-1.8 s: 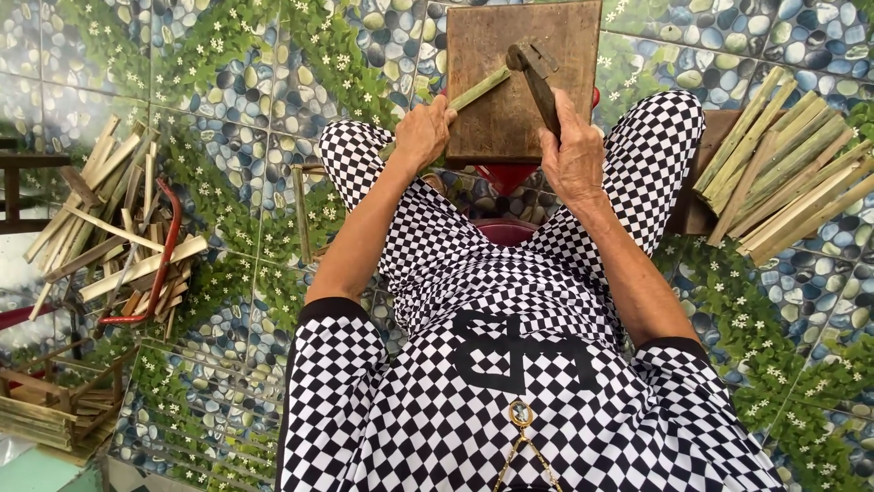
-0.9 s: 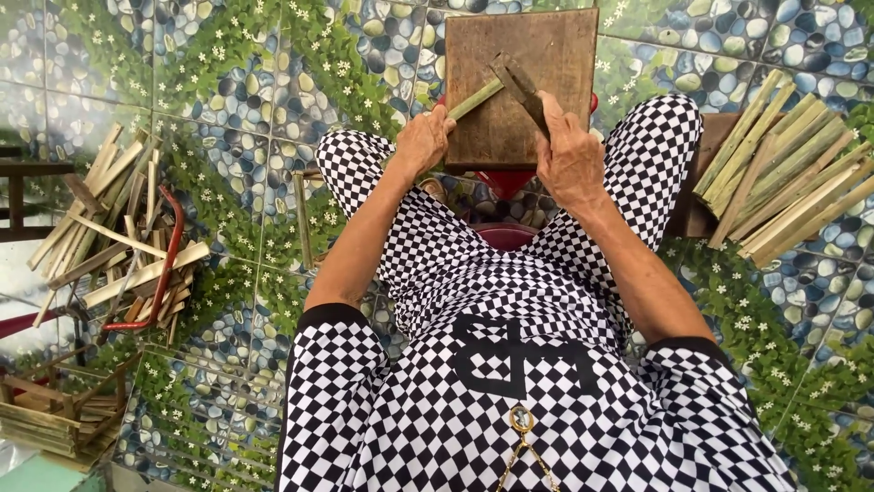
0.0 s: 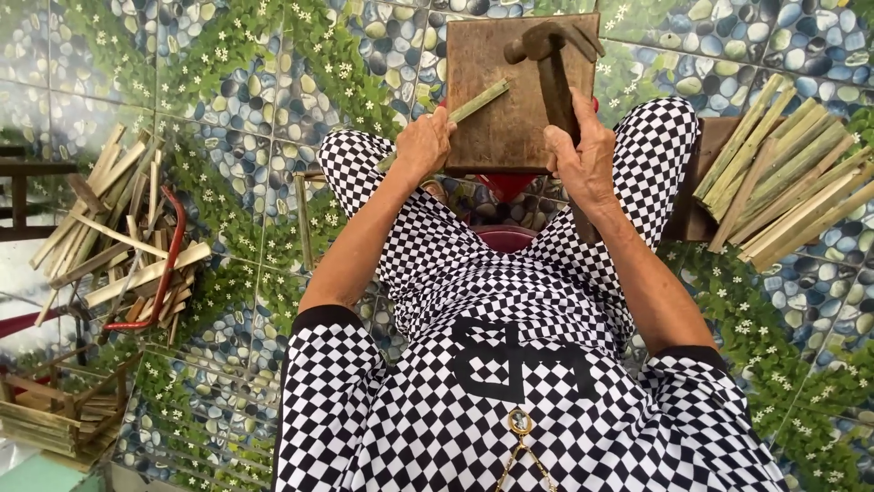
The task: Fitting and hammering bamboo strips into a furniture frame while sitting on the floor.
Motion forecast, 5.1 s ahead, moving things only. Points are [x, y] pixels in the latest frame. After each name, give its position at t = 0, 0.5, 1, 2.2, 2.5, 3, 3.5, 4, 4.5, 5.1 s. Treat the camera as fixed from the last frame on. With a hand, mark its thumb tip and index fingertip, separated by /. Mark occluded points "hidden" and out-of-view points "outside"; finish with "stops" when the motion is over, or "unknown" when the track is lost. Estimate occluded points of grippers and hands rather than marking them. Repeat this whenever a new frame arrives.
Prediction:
claw hammer with wooden handle: [561, 109] [554, 119] [571, 114] [552, 101] [537, 105] [547, 101] [535, 111] [533, 111] [589, 134] [556, 127]
right hand: [553, 125]/[562, 83] [545, 129]/[545, 104] [560, 125]/[561, 102] [546, 129]/[549, 91] [545, 127]/[541, 89] [553, 120]/[550, 91] [553, 122]/[548, 96] [549, 123]/[546, 92] [578, 143]/[576, 121] [543, 146]/[549, 119]

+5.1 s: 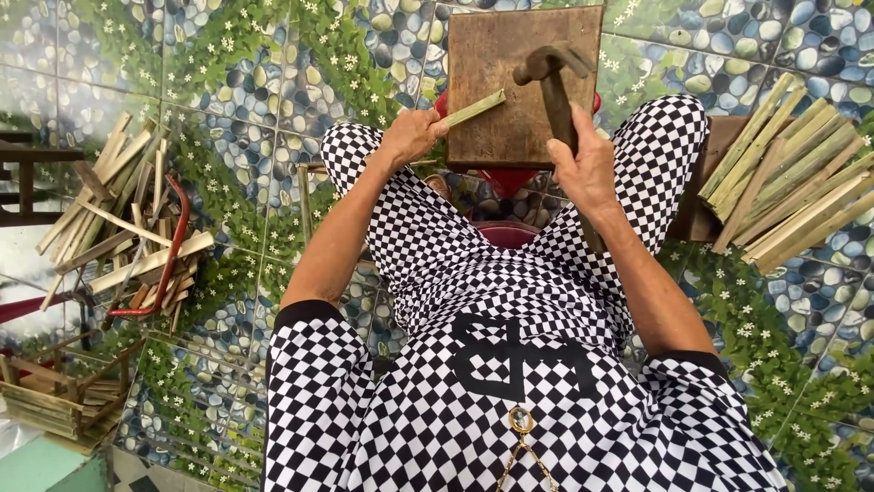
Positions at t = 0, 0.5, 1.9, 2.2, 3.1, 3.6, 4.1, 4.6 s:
claw hammer with wooden handle: [561, 123] [544, 116] [579, 166] [571, 169] [567, 173] [572, 176] [557, 200] [557, 199]
green bamboo strip: [441, 126] [444, 124] [442, 146] [441, 153] [437, 139] [436, 136] [445, 150] [444, 153]
left hand: [451, 127]/[443, 133] [451, 129]/[444, 133] [446, 128]/[445, 163] [442, 138]/[444, 174] [455, 152]/[441, 150] [450, 145]/[442, 146] [447, 152]/[452, 164] [443, 155]/[452, 167]
right hand: [548, 141]/[554, 114] [537, 137]/[546, 103] [569, 170]/[571, 159] [564, 175]/[564, 160] [556, 185]/[559, 166] [554, 192]/[566, 183] [543, 212]/[551, 204] [541, 209]/[552, 202]

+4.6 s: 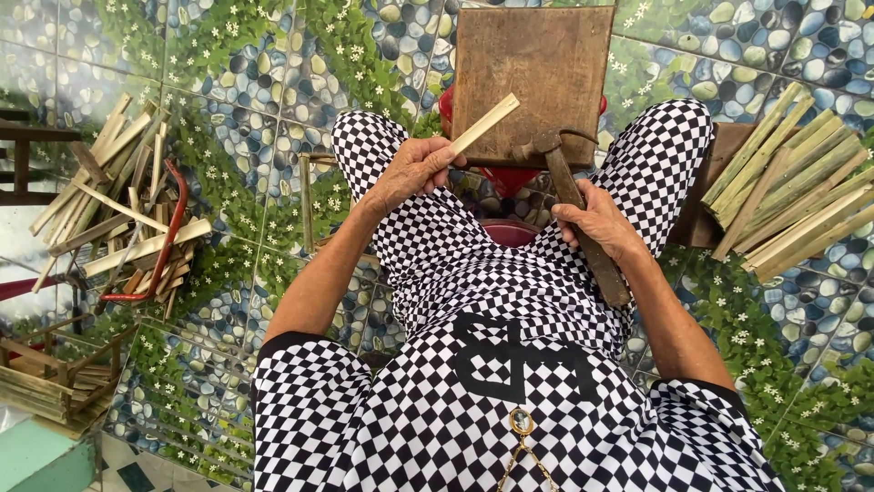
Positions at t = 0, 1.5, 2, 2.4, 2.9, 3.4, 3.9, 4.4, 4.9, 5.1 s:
claw hammer with wooden handle: [569, 198] [574, 218] [574, 218] [574, 218] [570, 193] [521, 137] [507, 146] stops
green bamboo strip: [453, 148] [538, 164] [542, 172] [520, 157] [430, 147] [431, 151] [420, 163] [400, 140] stops
left hand: [453, 149]/[461, 163] [523, 186]/[527, 172] [530, 188]/[534, 186] [501, 168]/[508, 160] [435, 149]/[428, 159] [435, 157]/[431, 167] [422, 169]/[415, 179] [403, 144]/[395, 153] [400, 137]/[398, 143] [399, 138]/[397, 144]
right hand: [549, 209]/[559, 202] [563, 169]/[562, 154] [542, 171]/[534, 161] [556, 177]/[567, 153] [554, 196]/[564, 189] [523, 166]/[531, 136] [509, 173]/[517, 145] [506, 173]/[515, 146] [505, 177]/[512, 151] [501, 175]/[508, 149]

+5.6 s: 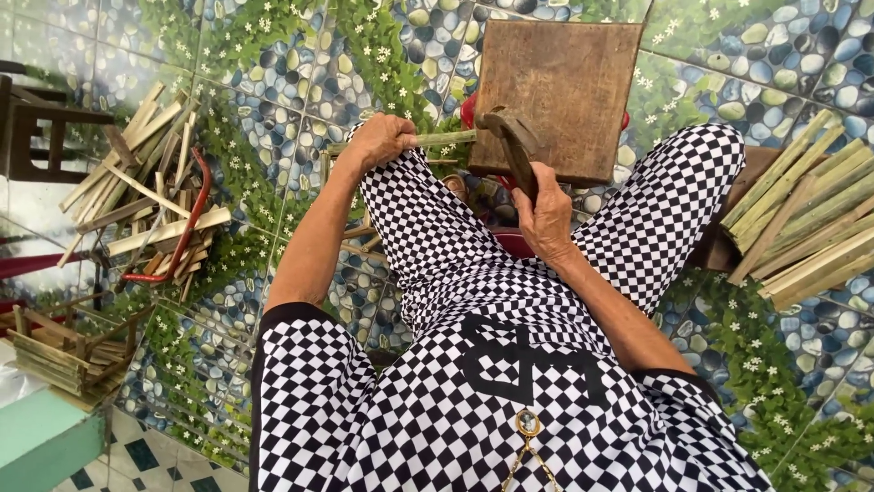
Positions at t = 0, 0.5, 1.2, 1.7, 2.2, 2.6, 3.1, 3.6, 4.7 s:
claw hammer with wooden handle: [520, 167] [511, 171] [526, 172] [559, 165] [522, 165] [552, 155] [571, 145] [601, 220] [583, 215]
green bamboo strip: [414, 141] [414, 145] [415, 146] [427, 150] [424, 154] [424, 154] [420, 156] [451, 164] [503, 173]
left hand: [415, 147]/[414, 151] [417, 148]/[413, 153] [417, 144]/[412, 150] [432, 148]/[423, 167] [434, 152]/[423, 169] [428, 150]/[418, 171] [420, 150]/[413, 172] [458, 172]/[454, 171] [499, 206]/[501, 187]
right hand: [514, 190]/[522, 169] [509, 192]/[515, 171] [518, 188]/[525, 172] [544, 176]/[548, 162] [517, 174]/[518, 161] [541, 163]/[548, 147] [555, 157]/[561, 145] [576, 228]/[592, 215] [525, 153]/[502, 158]

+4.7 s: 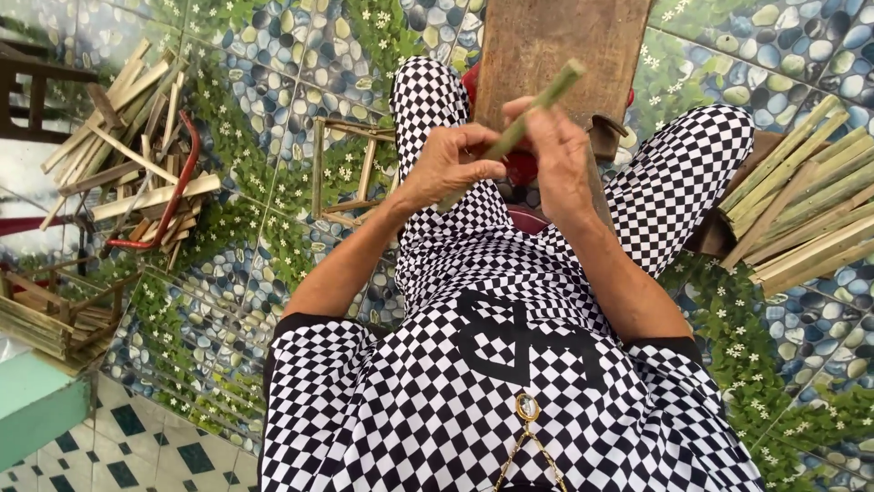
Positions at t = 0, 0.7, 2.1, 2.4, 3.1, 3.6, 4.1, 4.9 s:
green bamboo strip: [511, 137] [641, 158] [648, 172] [665, 134] [688, 88] [714, 106] [721, 77] [747, 77]
partly built bamboo furniture frame: [358, 174] [358, 174] [304, 101] [254, 56] outside [558, 35] [561, 45] [565, 44]
left hand: [504, 172]/[506, 153] [331, 212]/[306, 225] [275, 123]/[270, 115] [209, 60]/[201, 57] outside [460, 22]/[452, 15] [469, 49]/[459, 34] [463, 40]/[463, 26]
right hand: [536, 113]/[511, 119] [685, 115]/[657, 124] [688, 131]/[660, 137] [678, 97]/[669, 109] [650, 68]/[603, 56] [662, 92]/[654, 113] [682, 81]/[674, 106] [708, 80]/[690, 83]

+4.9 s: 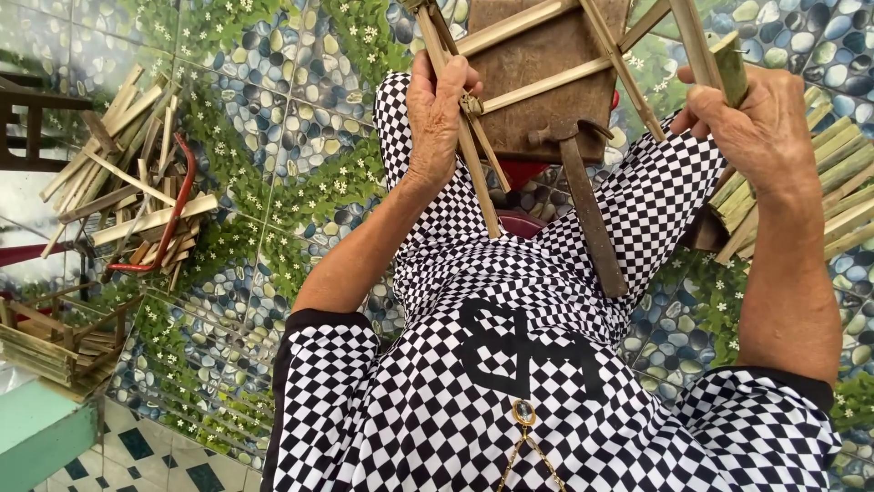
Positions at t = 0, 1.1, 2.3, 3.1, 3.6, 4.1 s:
green bamboo strip: [733, 85] [641, 69] [552, 50] [554, 47] [554, 51] [533, 63]
partly built bamboo furniture frame: [553, 66] [533, 71] [535, 69] [535, 68] [543, 68] [549, 69]
left hand: [454, 63]/[453, 49] [435, 72]/[459, 72] [436, 69]/[461, 71] [438, 69]/[462, 69] [438, 74]/[463, 73] [433, 75]/[457, 65]
right hand: [695, 90]/[679, 93] [572, 74]/[582, 84] [493, 61]/[501, 80] [502, 62]/[494, 63] [495, 68]/[489, 72] [472, 80]/[468, 87]

